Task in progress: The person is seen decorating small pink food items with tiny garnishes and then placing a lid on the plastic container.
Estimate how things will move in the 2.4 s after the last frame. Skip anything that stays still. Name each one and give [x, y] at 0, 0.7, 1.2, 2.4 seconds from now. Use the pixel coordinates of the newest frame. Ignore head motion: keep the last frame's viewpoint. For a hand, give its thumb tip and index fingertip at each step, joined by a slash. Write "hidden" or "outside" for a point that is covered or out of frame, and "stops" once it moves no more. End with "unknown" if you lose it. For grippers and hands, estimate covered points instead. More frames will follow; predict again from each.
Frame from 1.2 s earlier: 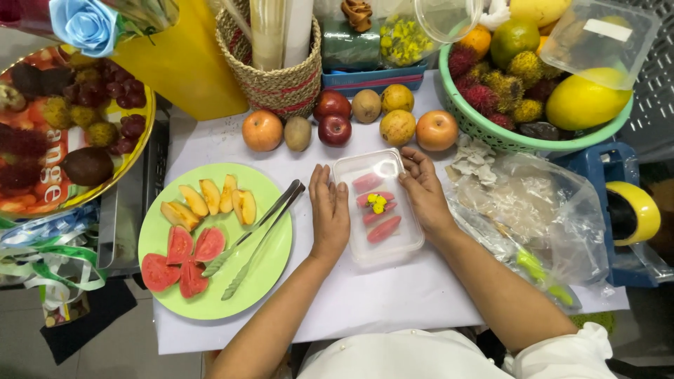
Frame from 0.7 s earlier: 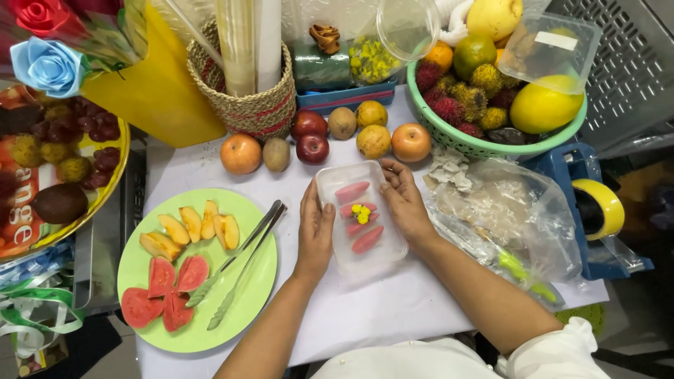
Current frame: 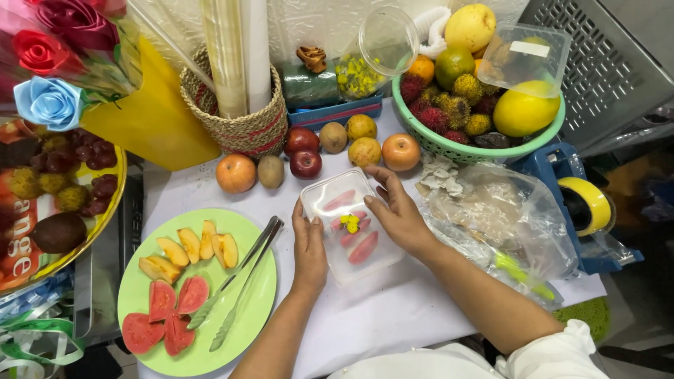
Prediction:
clear lidded plastic container with pink fruit slices: [351, 225] [341, 222] [333, 214] [418, 197]
left hand: [312, 221]/[299, 197] [302, 219]/[295, 199] [291, 223]/[280, 204] [430, 268]/[438, 244]
right hand: [365, 200]/[365, 170] [366, 289]/[354, 275] [364, 258]/[377, 207] [484, 217]/[474, 180]

